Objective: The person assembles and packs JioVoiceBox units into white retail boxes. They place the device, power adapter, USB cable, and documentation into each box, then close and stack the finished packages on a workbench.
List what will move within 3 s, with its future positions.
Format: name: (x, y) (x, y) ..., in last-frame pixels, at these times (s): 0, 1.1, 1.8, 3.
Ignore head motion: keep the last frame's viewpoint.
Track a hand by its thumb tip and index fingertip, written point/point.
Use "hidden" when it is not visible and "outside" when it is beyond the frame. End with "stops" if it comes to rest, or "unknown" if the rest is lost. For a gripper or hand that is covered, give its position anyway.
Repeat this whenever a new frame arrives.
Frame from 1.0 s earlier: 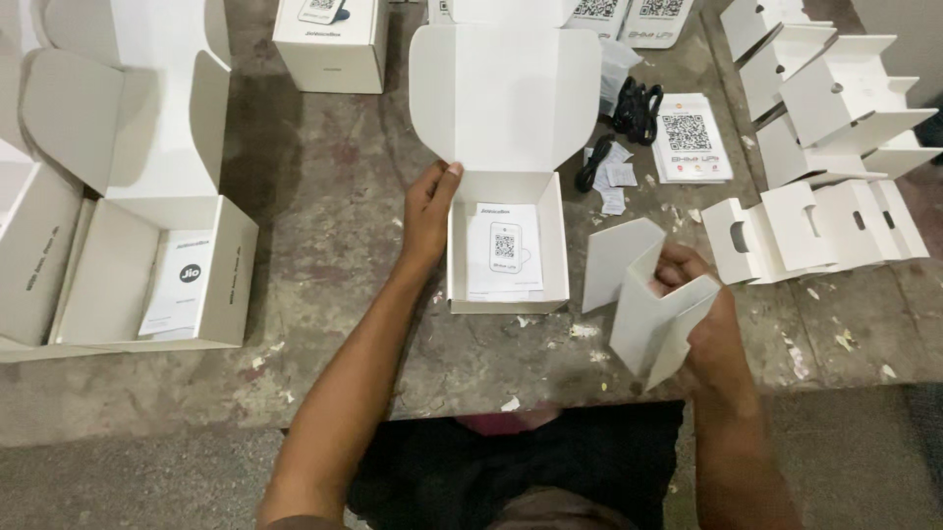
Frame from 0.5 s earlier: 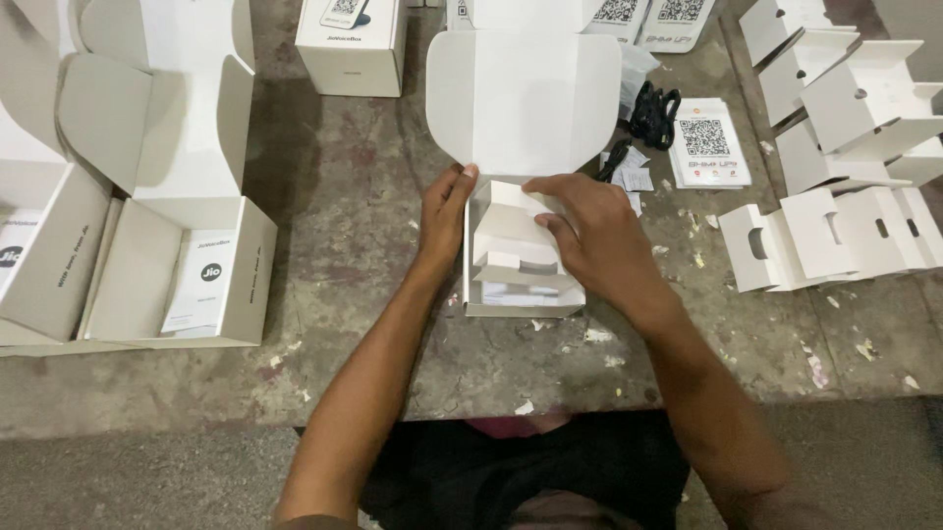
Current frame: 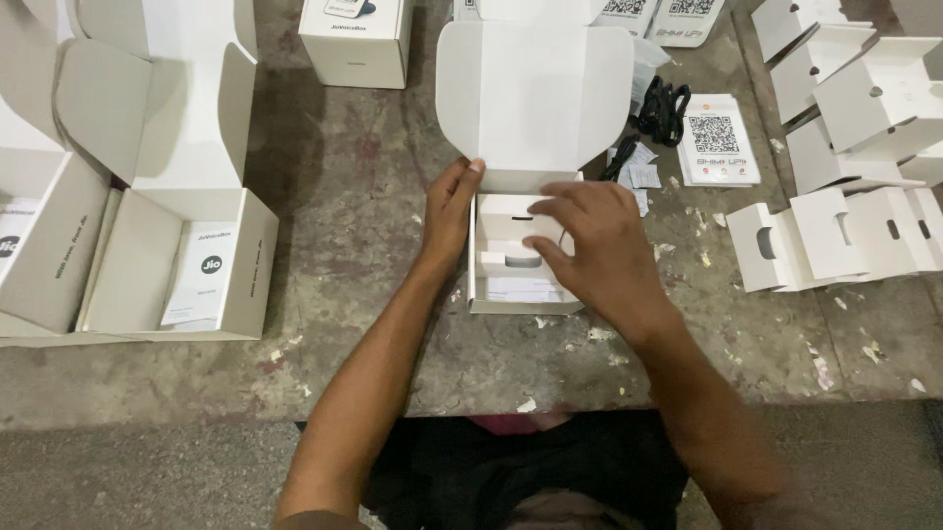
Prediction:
coiled black USB cable: (619, 158) (619, 158) (626, 163) (636, 146)
right hand: (532, 246)/(536, 214) (528, 269)/(541, 242) (619, 160)/(645, 169) (651, 135)/(636, 136)

